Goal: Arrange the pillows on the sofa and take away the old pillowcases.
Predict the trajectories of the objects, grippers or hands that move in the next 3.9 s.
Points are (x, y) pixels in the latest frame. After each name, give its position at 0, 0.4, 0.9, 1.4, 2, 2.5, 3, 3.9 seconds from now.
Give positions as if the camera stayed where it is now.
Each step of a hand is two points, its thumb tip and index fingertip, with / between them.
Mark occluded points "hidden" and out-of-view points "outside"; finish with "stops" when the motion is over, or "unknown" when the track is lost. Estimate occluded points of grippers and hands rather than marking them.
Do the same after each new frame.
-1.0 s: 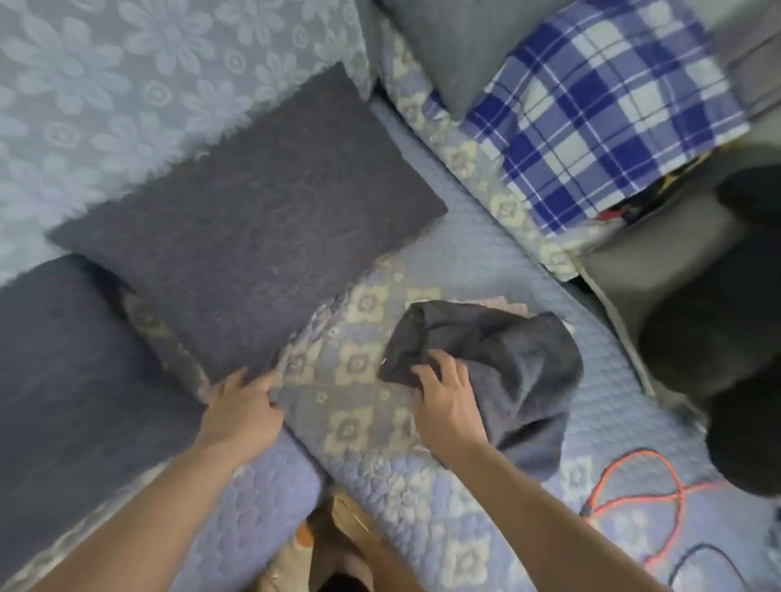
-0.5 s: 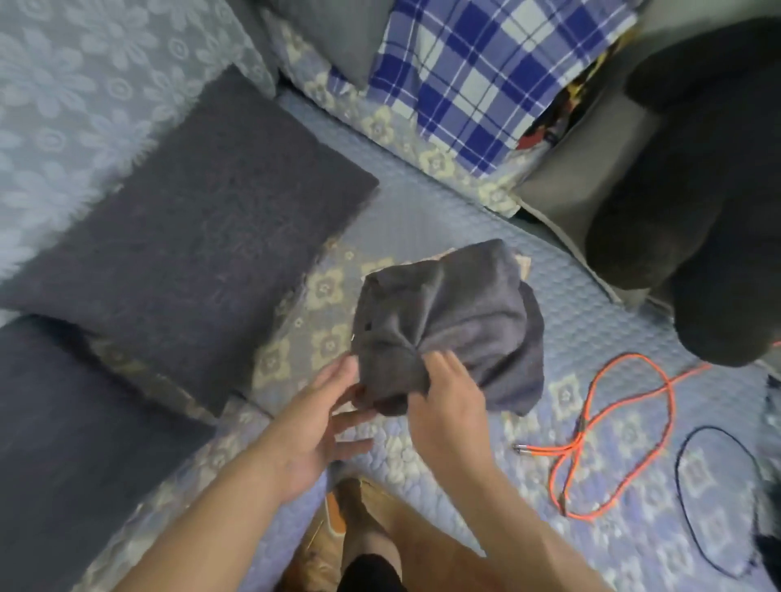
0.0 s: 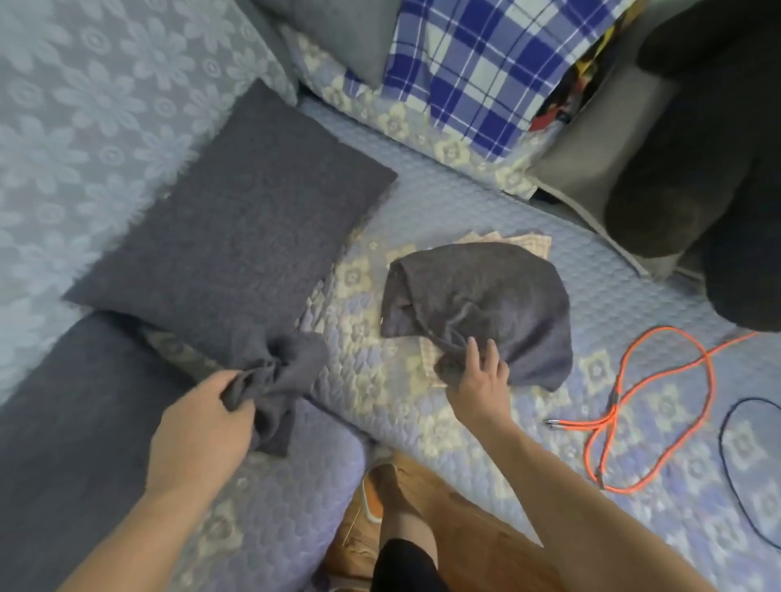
dark gray pillowcase: (276, 376) (321, 400) (288, 456) (251, 450) outside hidden hidden hidden
dark gray pillowcase: (482, 305) (464, 286) (376, 340) (310, 341) hidden hidden hidden hidden
pink and cream checkered pillowcase: (506, 243) (506, 243) (506, 243) (468, 292) outside hidden hidden hidden
left hand: (245, 399)/(250, 377) (289, 388)/(282, 310) (255, 431)/(283, 394) (201, 432)/(187, 407) outside unknown
right hand: (451, 385)/(473, 345) (519, 300)/(516, 317) (333, 433)/(318, 413) (471, 368)/(480, 344) (116, 418)/(65, 386) unknown

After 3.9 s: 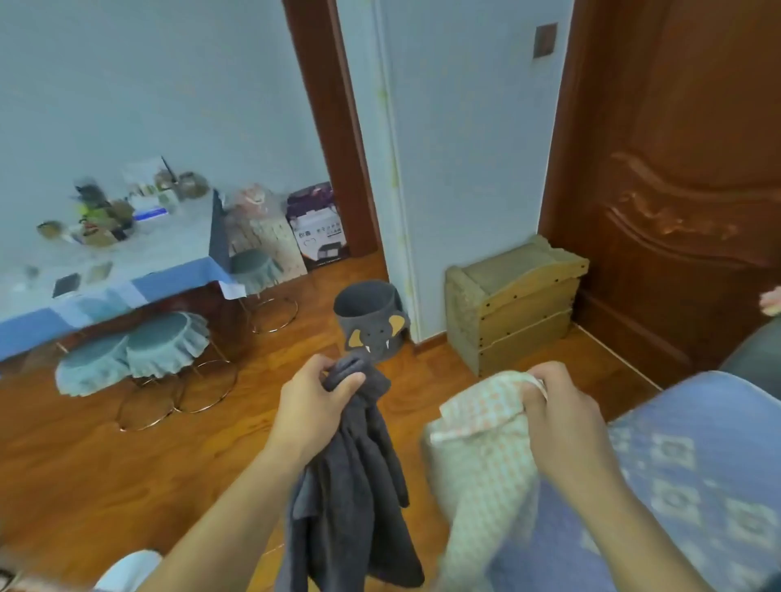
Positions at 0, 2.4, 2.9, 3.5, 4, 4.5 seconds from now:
dark gray pillowcase: (348, 488) hidden hidden (338, 249) (344, 255) (330, 223)
pink and cream checkered pillowcase: (486, 470) (336, 252) (342, 252) (338, 252) (343, 260) (337, 240)
right hand: (530, 380)/(524, 381) (336, 229)/(338, 232) (340, 231)/(341, 234) (338, 230)/(339, 232) (342, 236)/(345, 240) (341, 231)/(340, 229)

